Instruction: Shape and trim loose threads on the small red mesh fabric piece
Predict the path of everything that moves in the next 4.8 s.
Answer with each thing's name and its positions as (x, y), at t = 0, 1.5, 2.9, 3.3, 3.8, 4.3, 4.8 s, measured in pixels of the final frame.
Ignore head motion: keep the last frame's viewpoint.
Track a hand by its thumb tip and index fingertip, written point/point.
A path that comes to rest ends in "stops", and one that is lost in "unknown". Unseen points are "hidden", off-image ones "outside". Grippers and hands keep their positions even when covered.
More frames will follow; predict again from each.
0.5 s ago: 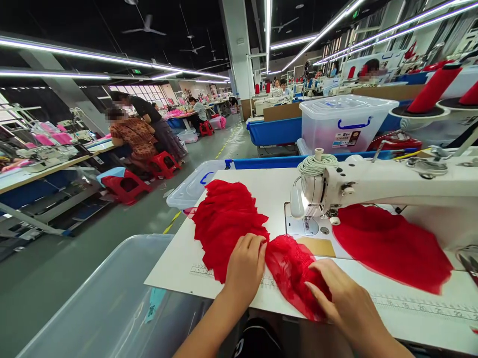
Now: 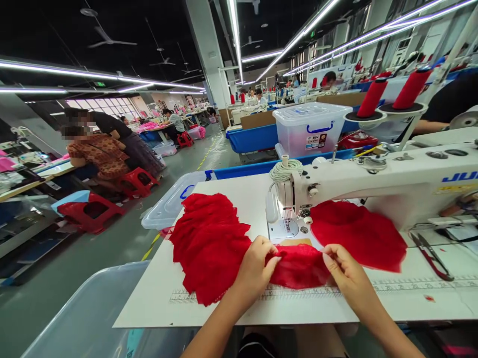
small red mesh fabric piece: (298, 266) (302, 282) (293, 267) (294, 267) (292, 256) (289, 256) (292, 260)
left hand: (276, 256)/(276, 261) (288, 272)/(284, 240) (275, 245)/(280, 245) (275, 243)/(278, 247) (267, 251)/(255, 237) (285, 271)/(294, 266) (284, 272)/(295, 262)
right hand: (322, 253)/(322, 258) (304, 260)/(302, 267) (311, 256)/(309, 257) (311, 253)/(309, 254) (319, 254)/(317, 242) (312, 262)/(304, 245) (314, 266)/(306, 250)

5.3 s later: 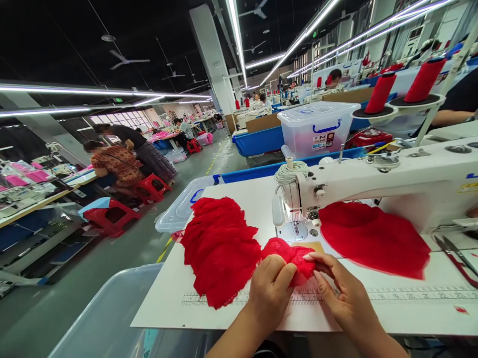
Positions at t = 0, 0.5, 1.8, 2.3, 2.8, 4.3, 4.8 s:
small red mesh fabric piece: (291, 260) (293, 264) (291, 247) (292, 247) (292, 247) (290, 257) (290, 256)
left hand: (289, 270)/(297, 271) (295, 287)/(305, 290) (271, 231)/(270, 239) (268, 230)/(268, 239) (270, 230)/(268, 238) (280, 238)/(280, 248) (279, 237)/(281, 248)
right hand: (314, 273)/(308, 256) (321, 276)/(319, 266) (316, 241)/(316, 232) (319, 241)/(316, 236) (318, 243)/(317, 237) (302, 249)/(306, 243) (305, 252)/(309, 244)

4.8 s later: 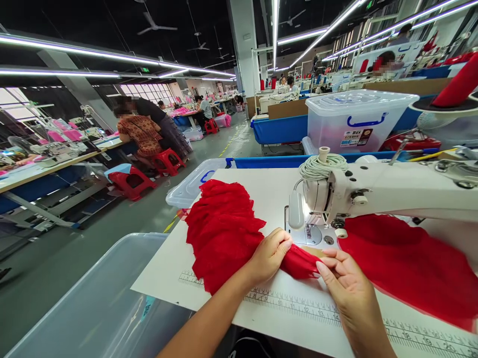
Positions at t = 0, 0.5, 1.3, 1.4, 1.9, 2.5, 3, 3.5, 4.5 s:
small red mesh fabric piece: (300, 263) (305, 256) (307, 292) (307, 297) (321, 310) (335, 307) (329, 300) (327, 297) (324, 311)
left hand: (291, 239)/(291, 251) (304, 257)/(297, 239) (313, 261)/(322, 262) (313, 263)/(328, 273) (331, 301)/(319, 297) (329, 279)/(334, 273) (328, 283)/(334, 282) (326, 284)/(331, 298) (321, 283)/(329, 280)
right hand: (319, 262)/(323, 253) (321, 260)/(321, 252) (331, 287)/(329, 279) (318, 286)/(322, 272) (339, 265)/(332, 268) (354, 276)/(346, 272) (341, 271)/(336, 280) (339, 272)/(332, 279) (326, 277)/(318, 269)

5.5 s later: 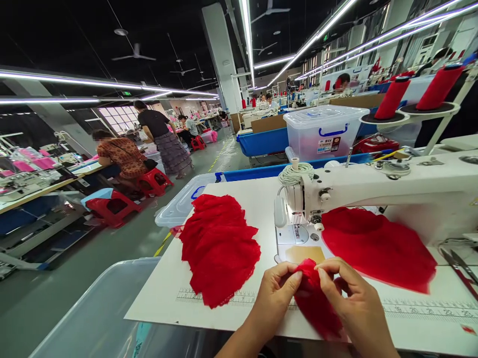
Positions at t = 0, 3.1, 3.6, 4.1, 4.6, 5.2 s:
small red mesh fabric piece: (315, 297) (299, 345) (311, 318) (304, 313) (304, 318) (314, 297)
left hand: (306, 273)/(311, 280) (317, 306)/(316, 282) (323, 295)/(323, 282) (315, 272)/(319, 275) (320, 283)/(312, 287) (297, 263)/(300, 254)
right hand: (315, 270)/(314, 279) (319, 287)/(323, 300) (334, 266)/(333, 266) (329, 265)/(330, 265) (326, 267)/(328, 266) (338, 257)/(335, 256)

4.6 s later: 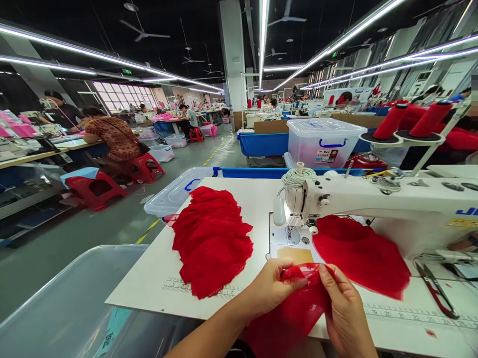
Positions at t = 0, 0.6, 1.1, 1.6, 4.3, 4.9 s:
small red mesh fabric piece: (293, 311) (302, 294) (300, 283) (287, 277) (297, 280) (295, 276)
left hand: (312, 280)/(302, 284) (291, 260)/(294, 253) (286, 249)/(295, 253) (285, 250)/(286, 253) (300, 263)/(292, 259) (298, 260)/(292, 257)
right hand: (318, 266)/(318, 266) (328, 258)/(324, 259) (320, 276)/(324, 272) (309, 288)/(320, 262) unknown

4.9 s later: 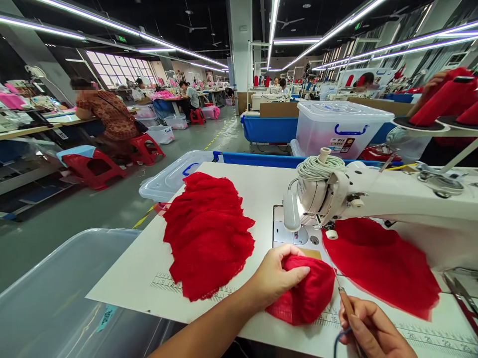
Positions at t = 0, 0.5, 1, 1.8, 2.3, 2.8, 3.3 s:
small red mesh fabric piece: (306, 290) (303, 293) (300, 298) (295, 301) (296, 302) (291, 304) (290, 305)

